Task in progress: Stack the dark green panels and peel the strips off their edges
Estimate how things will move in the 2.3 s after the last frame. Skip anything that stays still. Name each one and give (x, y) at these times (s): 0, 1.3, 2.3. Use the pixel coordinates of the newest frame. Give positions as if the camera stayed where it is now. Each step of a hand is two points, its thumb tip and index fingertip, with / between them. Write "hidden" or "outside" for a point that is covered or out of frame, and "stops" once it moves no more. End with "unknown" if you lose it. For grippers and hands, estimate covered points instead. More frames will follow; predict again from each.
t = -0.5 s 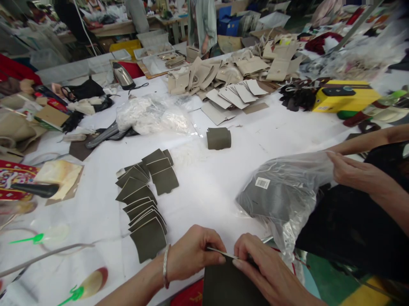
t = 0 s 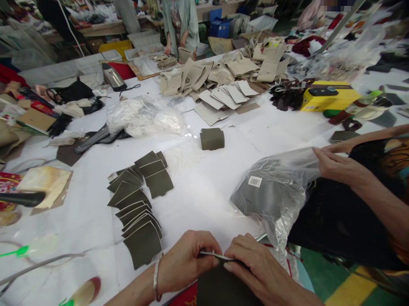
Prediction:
dark green panel: (222, 285) (218, 272) (226, 188)
left hand: (216, 264)/(223, 264) (223, 260)/(228, 244) (170, 185)/(169, 186)
right hand: (226, 263)/(226, 269) (229, 255)/(237, 270) (237, 182)/(236, 187)

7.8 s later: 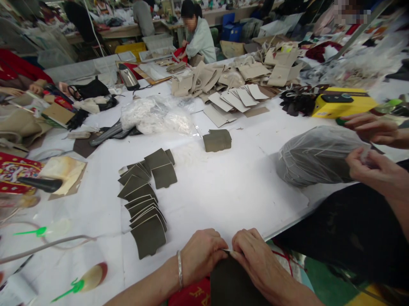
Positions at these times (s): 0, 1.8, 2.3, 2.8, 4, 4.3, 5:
dark green panel: (231, 282) hidden hidden hidden (245, 176) stops
dark green panel: (164, 176) (164, 176) (164, 176) (166, 172) (232, 248) (239, 263) (238, 274)

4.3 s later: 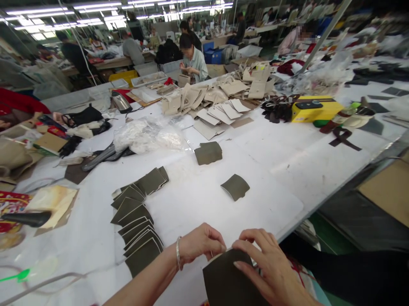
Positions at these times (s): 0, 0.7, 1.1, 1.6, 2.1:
dark green panel: (230, 281) (232, 294) (224, 295) (238, 291) (241, 293)
left hand: (225, 252)/(226, 254) (226, 261)/(230, 265) (221, 257)/(224, 261) (227, 268)/(228, 262) (222, 266)/(231, 266)
right hand: (240, 257)/(233, 247) (233, 268)/(234, 267) (236, 286)/(238, 292) (244, 266)/(240, 271) (240, 258)/(242, 268)

